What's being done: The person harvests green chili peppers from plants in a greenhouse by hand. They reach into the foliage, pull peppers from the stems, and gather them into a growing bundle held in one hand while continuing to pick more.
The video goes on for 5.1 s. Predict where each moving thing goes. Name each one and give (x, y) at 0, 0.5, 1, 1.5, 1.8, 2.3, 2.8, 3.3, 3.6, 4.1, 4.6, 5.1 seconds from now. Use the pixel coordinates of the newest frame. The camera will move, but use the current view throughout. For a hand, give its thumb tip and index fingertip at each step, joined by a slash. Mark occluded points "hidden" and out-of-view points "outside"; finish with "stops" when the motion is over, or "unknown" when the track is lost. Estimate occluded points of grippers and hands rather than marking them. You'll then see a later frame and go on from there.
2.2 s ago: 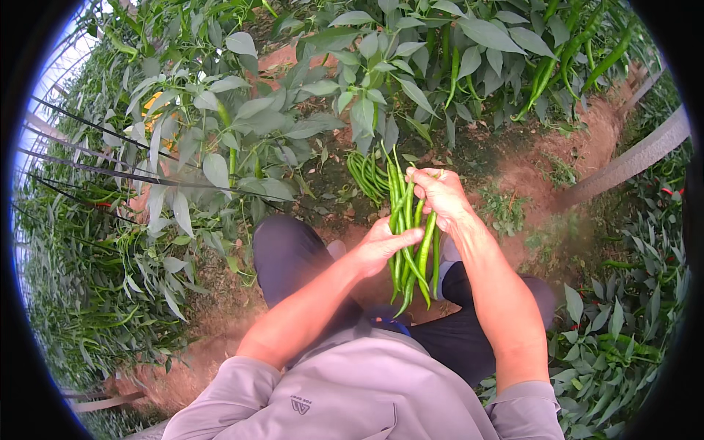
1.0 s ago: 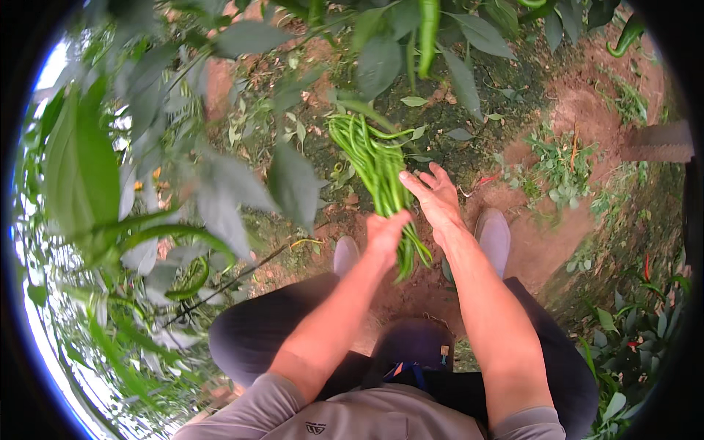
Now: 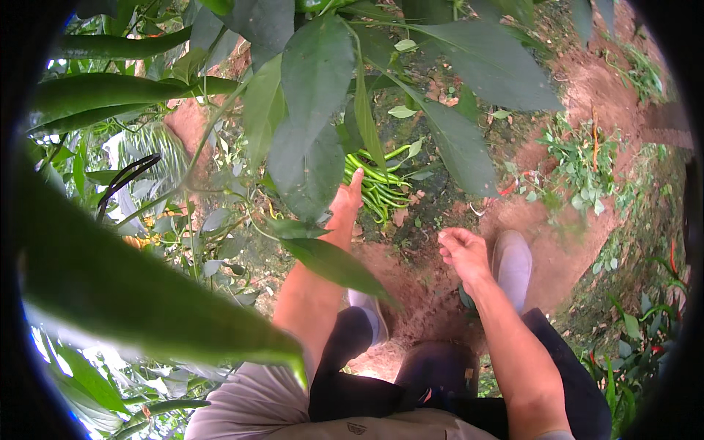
left hand: (363, 172)/(345, 188) (391, 253)/(381, 258) (360, 357)/(342, 290) unknown
right hand: (440, 236)/(440, 236) (397, 223)/(401, 217) (506, 367)/(480, 287) unknown

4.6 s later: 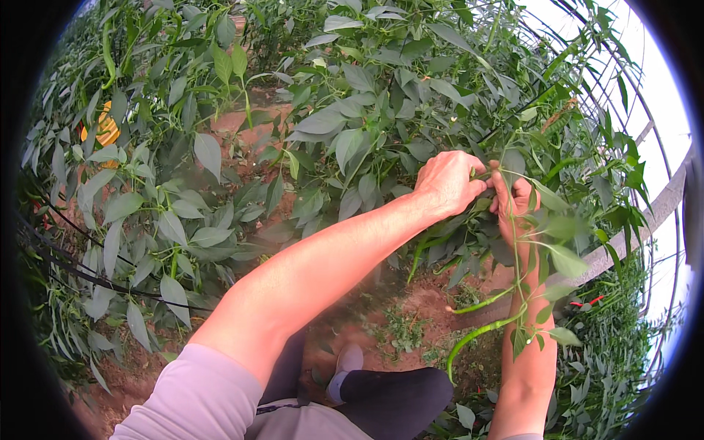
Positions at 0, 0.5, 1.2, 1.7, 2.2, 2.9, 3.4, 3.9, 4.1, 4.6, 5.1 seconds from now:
bunch of green chili peppers: (427, 236) (423, 227) (375, 237) (398, 258) (391, 230) (381, 193) (356, 208) (336, 145) (341, 114) (337, 93) (339, 96)
leafy pepper plant branch: (515, 225) (466, 209) (384, 178) (406, 159) (388, 172) (546, 75) (484, 32) (496, 6) (500, 9) (516, 26) outside
left hand: (481, 185)/(474, 173) (469, 167)/(469, 166) (426, 168)/(424, 168) (456, 217)/(449, 214) (407, 225)/(397, 223) (429, 97)/(423, 102) (395, 131)/(392, 133) (391, 70)/(375, 66) (410, 32)/(378, 13) outside/(363, 10) outside/(381, 12)
right hand: (494, 174)/(492, 166) (479, 151)/(474, 156) (444, 174)/(442, 161) (461, 155)/(467, 144) (433, 185)/(427, 166) (507, 101)/(512, 88) (471, 66)/(475, 71) (479, 46)/(482, 53) (479, 51)/(483, 58) (492, 54)/(491, 63) (434, 47)/(446, 49)

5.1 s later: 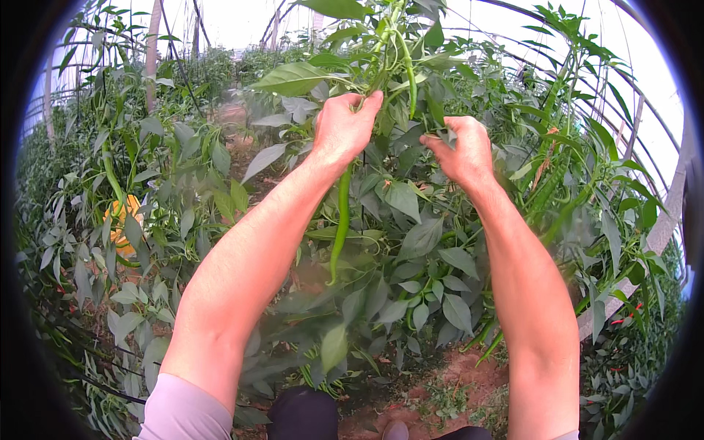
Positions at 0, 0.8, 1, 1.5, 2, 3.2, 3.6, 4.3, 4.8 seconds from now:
bunch of green chili peppers: (343, 211) (346, 205) (347, 204) (351, 204) (346, 201) (358, 176) (347, 185) (334, 206) (346, 199)
leafy pepper plant branch: (424, 71) (483, 86) (506, 88) (454, 75) (446, 73) (440, 71) (418, 73) (419, 68) (438, 71)
left hand: (376, 95)/(367, 109) (352, 86)/(357, 104) (349, 84)/(355, 102) (355, 86)/(362, 104) (343, 83)/(354, 99) (337, 63)/(340, 71) (331, 65)/(339, 77) (392, 113)/(362, 95) (371, 87)/(373, 87)
right hand: (427, 137)/(439, 135) (484, 139)/(483, 147) (484, 142)/(484, 149) (446, 134)/(452, 133) (452, 128)/(461, 131) (464, 135)/(467, 125) (435, 145)/(440, 129) (414, 124)/(413, 128) (439, 119)/(428, 120)

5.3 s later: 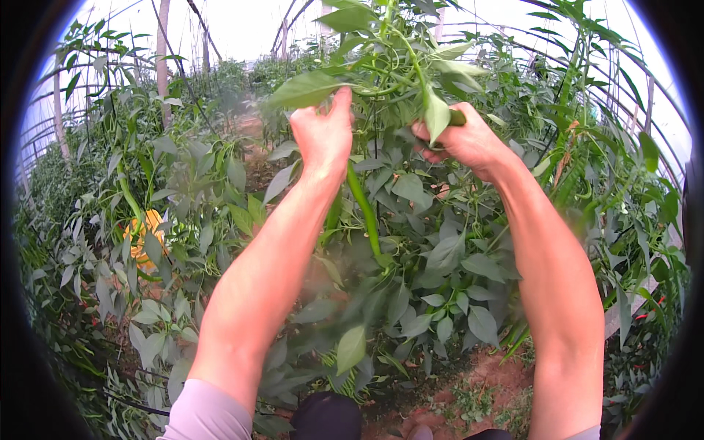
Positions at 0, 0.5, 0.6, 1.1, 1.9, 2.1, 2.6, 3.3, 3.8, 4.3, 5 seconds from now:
bunch of green chili peppers: (359, 203) (355, 200) (344, 229) (444, 417) (504, 405) (493, 406) (518, 408) (513, 401) stops
leafy pepper plant branch: (427, 71) (425, 81) (440, 94) (440, 94) hidden hidden hidden hidden hidden hidden hidden
left hand: (349, 92)/(341, 90) (389, 165)/(389, 160) (385, 192)/(385, 183) (514, 435)/(533, 393) (384, 315)/(390, 312) (405, 297)/(406, 292) (427, 239)/(415, 239) (418, 245)/(416, 247) (413, 271)/(414, 281) (402, 274)/(409, 277) (411, 267)/(408, 272)
right hand: (416, 128)/(418, 130) (416, 156)/(435, 136) (446, 166)/(474, 123) (433, 400)/(438, 373) (499, 391)/(490, 390) (488, 391)/(478, 391) (520, 390)/(509, 392) (515, 381)/(502, 382) (513, 381)/(500, 383) stops

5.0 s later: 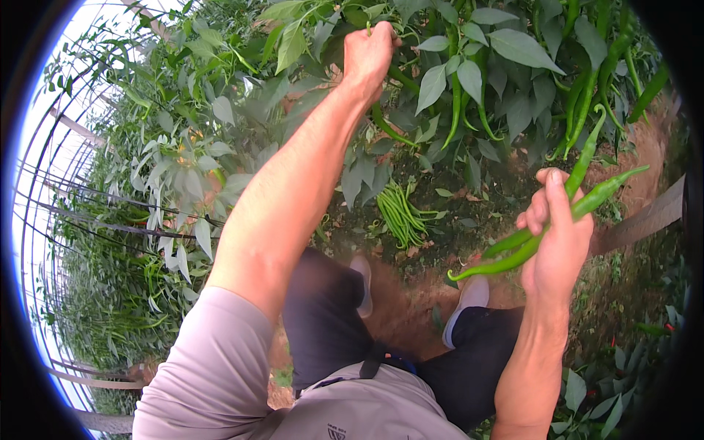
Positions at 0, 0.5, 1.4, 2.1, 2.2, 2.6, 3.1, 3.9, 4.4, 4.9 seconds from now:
bunch of green chili peppers: (556, 220) (553, 218) (500, 190) (523, 189) (524, 189) (526, 188) (531, 190) (536, 192) (531, 191) (521, 155)
left hand: (391, 34)/(396, 44) (380, 26)/(389, 24) (401, 45)/(423, 46) (423, 23)/(436, 32) (425, 21)/(437, 27) (419, 9)/(422, 8) (415, 16)/(426, 15) outside outside outside
right hand: (555, 172)/(540, 175) (550, 170)/(535, 174) (476, 179)/(466, 167) (515, 154)/(497, 155) (516, 154)/(497, 156) (519, 155)/(501, 156) (522, 154)/(504, 154) (529, 154)/(511, 153) (523, 154)/(506, 157) (510, 120)/(503, 117)

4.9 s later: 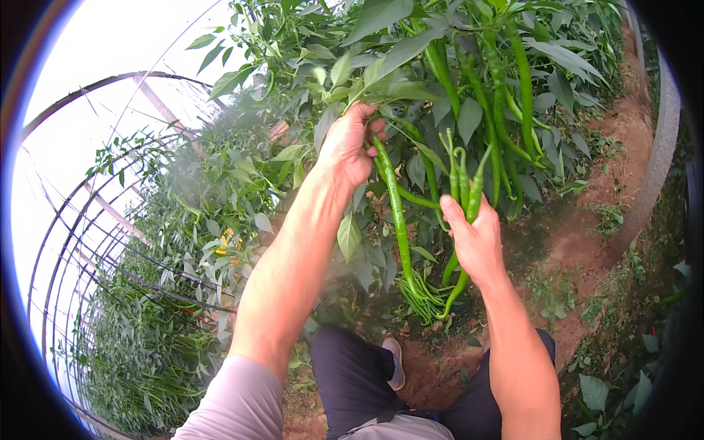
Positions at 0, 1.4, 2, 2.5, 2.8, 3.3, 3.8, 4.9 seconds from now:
bunch of green chili peppers: (464, 220) (442, 199) (458, 214) (470, 222) (507, 227) (427, 300) (444, 327) (416, 297)
left hand: (372, 103)/(377, 109) (403, 108)/(404, 114) (420, 126)/(423, 124) (397, 124)/(401, 120) (385, 143)/(371, 135) (389, 241)/(409, 250) (448, 343)/(443, 328) (425, 310)/(421, 308)
right hand: (446, 200)/(448, 198) (413, 181)/(421, 166) (432, 202)/(437, 191) (445, 209)/(451, 196) (484, 224)/(487, 211) (412, 308)/(408, 293) (440, 312)/(437, 313) (411, 309)/(420, 305)

